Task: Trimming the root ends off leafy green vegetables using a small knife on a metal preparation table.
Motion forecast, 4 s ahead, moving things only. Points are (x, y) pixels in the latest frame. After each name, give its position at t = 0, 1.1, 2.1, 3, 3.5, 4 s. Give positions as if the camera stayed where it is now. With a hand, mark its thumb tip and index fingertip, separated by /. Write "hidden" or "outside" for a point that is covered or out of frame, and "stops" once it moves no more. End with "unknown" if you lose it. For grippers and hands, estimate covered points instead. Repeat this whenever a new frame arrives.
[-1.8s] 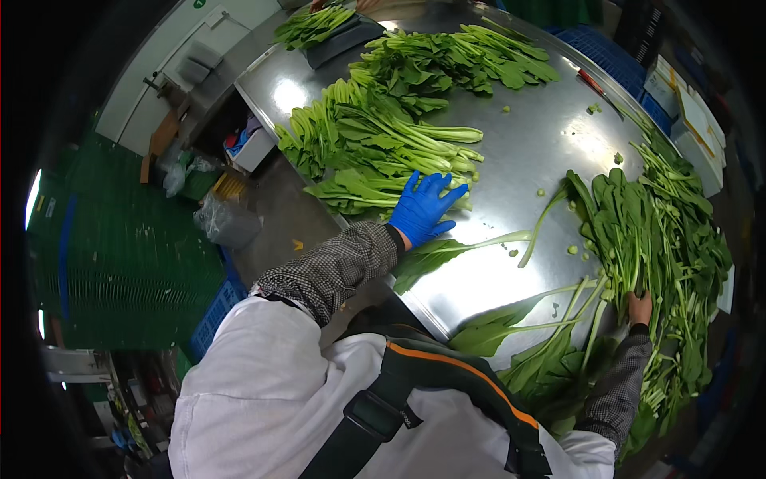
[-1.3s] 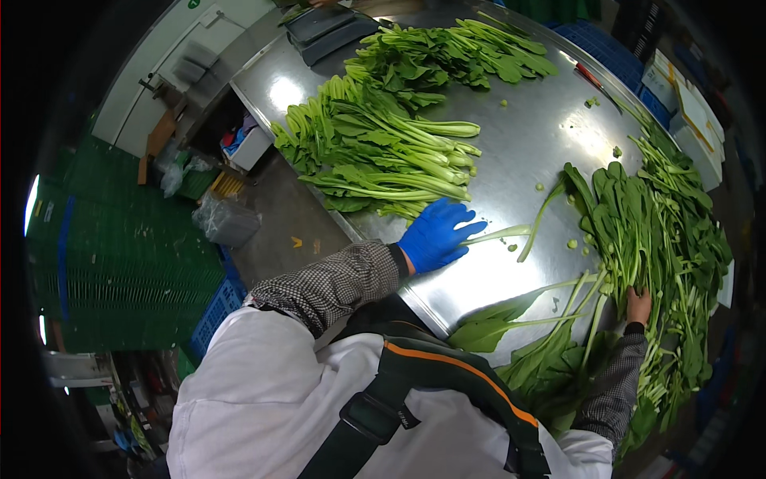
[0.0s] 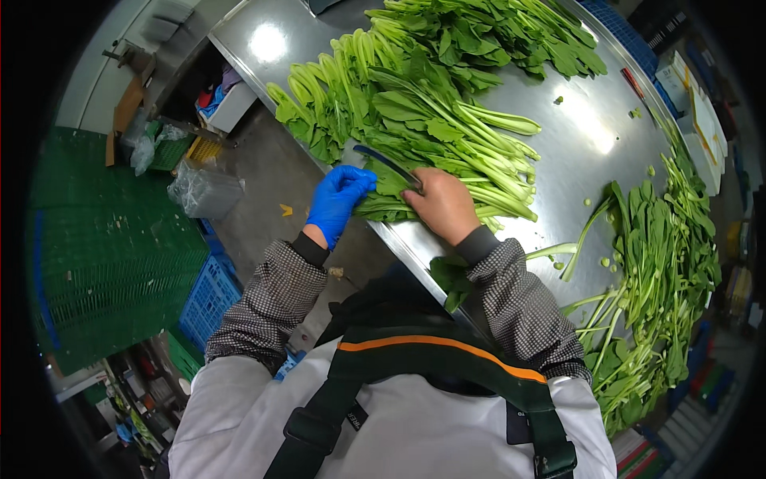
curved steel knife: (393, 166) (463, 143) (470, 140) (594, 241) (613, 288) (626, 333)
slender bok choy: hidden hidden hidden hidden (634, 280) (609, 333)
left hand: (367, 181)/(368, 178) (430, 171)/(424, 164) (435, 187)/(447, 181) (433, 102)/(449, 85) (585, 291)/(597, 288) (598, 342)/(624, 333)
right hand: (408, 192)/(417, 184) (447, 178)/(454, 162) (451, 173)/(458, 172) (582, 255)/(583, 256) (620, 312)/(626, 315) (606, 352)/(605, 344)

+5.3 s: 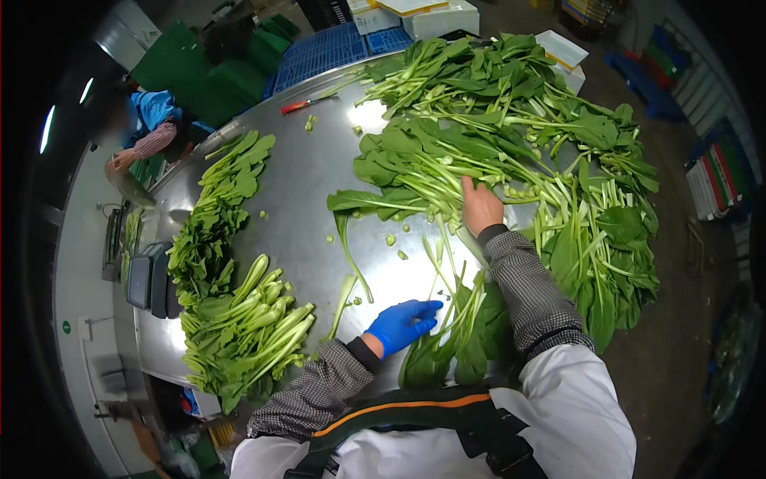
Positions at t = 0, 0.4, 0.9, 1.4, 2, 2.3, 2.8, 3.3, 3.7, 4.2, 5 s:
curved steel knife: hidden (486, 164) (478, 192) (465, 231) (484, 250) (463, 232) (437, 234) (440, 222) (442, 213) (463, 248) (423, 262)
bok choy with thick stem: (421, 182) (421, 182) (423, 185) (380, 244) (396, 331) (401, 319) (380, 308) (358, 305) (391, 297) (375, 312) (360, 302)
thin bok choy: hidden hidden hidden hidden hidden (398, 209) (398, 209) (395, 195) (345, 276) (396, 328) (353, 290)
left hand: (432, 323)/(437, 306) (410, 297)/(413, 281) (417, 313)/(423, 300) (430, 282)/(441, 239) (423, 292)/(431, 278) (414, 274)/(417, 255) (410, 291)/(411, 273) (384, 291)/(385, 280) (411, 279)/(411, 246) (408, 283)/(410, 278) (381, 290)/(380, 266)
right hand: (468, 199)/(469, 182) (477, 192)/(481, 183) (447, 218)/(462, 210) (449, 253)/(449, 251) (481, 270)/(485, 265) (439, 270)/(444, 268) (435, 269)/(444, 261) (444, 219)/(451, 209) (441, 249)/(444, 241) (463, 267)/(468, 263) (425, 289)/(430, 290)

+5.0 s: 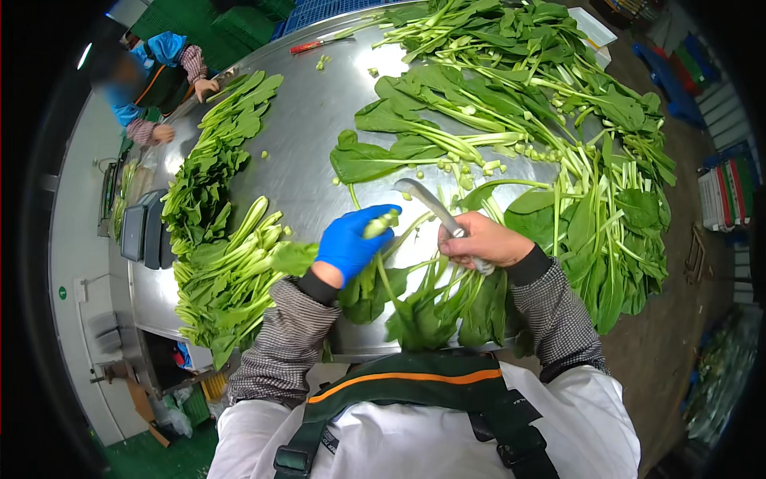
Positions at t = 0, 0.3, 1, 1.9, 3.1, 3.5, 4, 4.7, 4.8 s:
curved steel knife: (439, 212) (478, 148) (489, 132) (444, 185) (419, 148) (394, 172) (404, 196) hidden hidden
bok choy with thick stem: (365, 251) (362, 239) (371, 209) (378, 265) (376, 261) (368, 272) (377, 280) (239, 268) (247, 264)
thin bok choy: (359, 237) (405, 247) (412, 251) (412, 270) (389, 266) (378, 274) (379, 284) (239, 273) (247, 270)
leafy bok choy: (425, 132) (426, 130) (428, 185) (425, 276) (401, 268) (387, 278) (384, 286) (242, 279) (250, 275)
left hand: (390, 239)/(391, 213) (375, 207)/(388, 185) (407, 204)/(407, 181) (417, 225)/(416, 214) (401, 213)/(408, 200) (414, 246)/(413, 184) (407, 266)/(403, 205) (242, 264)/(235, 239) (256, 283)/(230, 244)
right hand: (440, 242)/(444, 244) (479, 162)/(488, 151) (468, 179)/(473, 164) (436, 224)/(438, 214) (406, 195)/(411, 201) (396, 222)/(402, 208) (412, 244)/(414, 232) (487, 144)/(491, 137) (514, 140)/(515, 135)

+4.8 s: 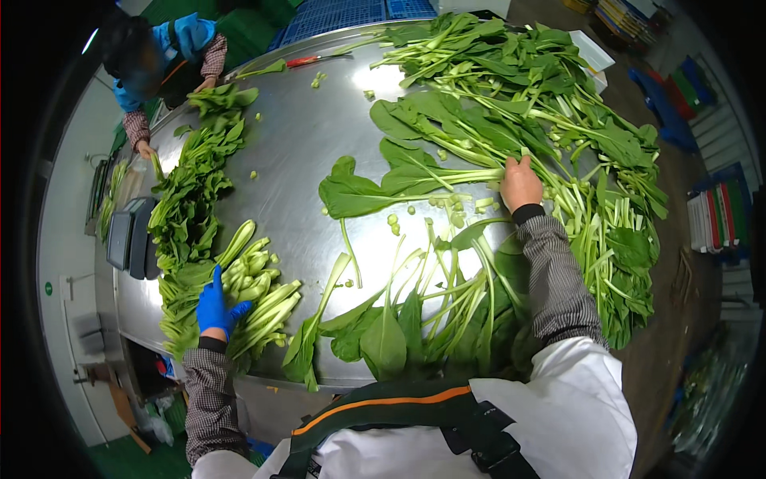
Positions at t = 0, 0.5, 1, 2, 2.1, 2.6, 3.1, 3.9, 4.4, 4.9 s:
curved steel knife: hidden hidden (466, 209) (493, 192) (511, 168) (484, 195) (477, 205) (462, 231) (506, 205) (454, 220)
bok choy with pale base: (452, 144) (452, 159) (443, 243) (371, 277) (358, 280) (384, 266) (367, 264) (400, 267) (369, 233) (414, 261)
large bok choy: hidden hidden hidden (455, 143) (455, 143) (455, 143) (453, 146) (445, 327) (457, 328) (454, 314)
left hand: (242, 307)/(217, 267) (360, 281)/(361, 251) (446, 272)/(455, 234) (381, 242)/(393, 229) (384, 247)/(393, 231) (418, 266)/(415, 248) (395, 263)/(389, 236) (444, 278)/(444, 254) (410, 242)/(409, 225) (439, 275)/(443, 237)
right hand: (508, 174)/(510, 169) (507, 189)/(509, 178) (469, 247)/(482, 232) (488, 216)/(498, 208) (515, 192)/(524, 181) (488, 219)/(492, 211) (480, 182)/(487, 176) (484, 242)/(488, 229) (476, 257)/(477, 254) (466, 266)/(466, 249)

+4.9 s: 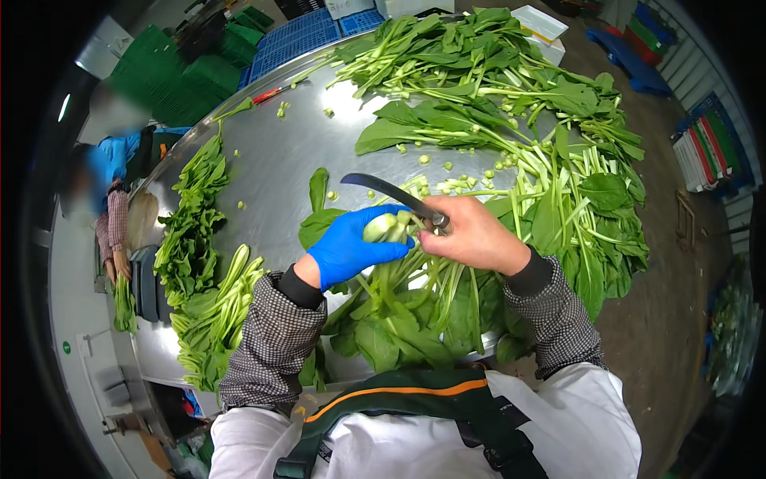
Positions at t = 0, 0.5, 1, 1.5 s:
curved steel knife: (401, 196) (499, 135) (486, 136) (459, 141)
bok choy with pale base: (381, 245) (315, 232) (332, 222) (381, 211)
large bok choy: (397, 269) (345, 234) (362, 198) (397, 196)
broad-leaved bok choy: (421, 135) (421, 135) (427, 128) (408, 196)
left hand: (401, 250)/(402, 218) (304, 208)/(318, 185) (370, 231)/(374, 197) (407, 223)/(400, 160)
right hand: (419, 235)/(421, 222) (490, 153)/(498, 143) (482, 155)/(485, 143) (443, 196)/(447, 189)

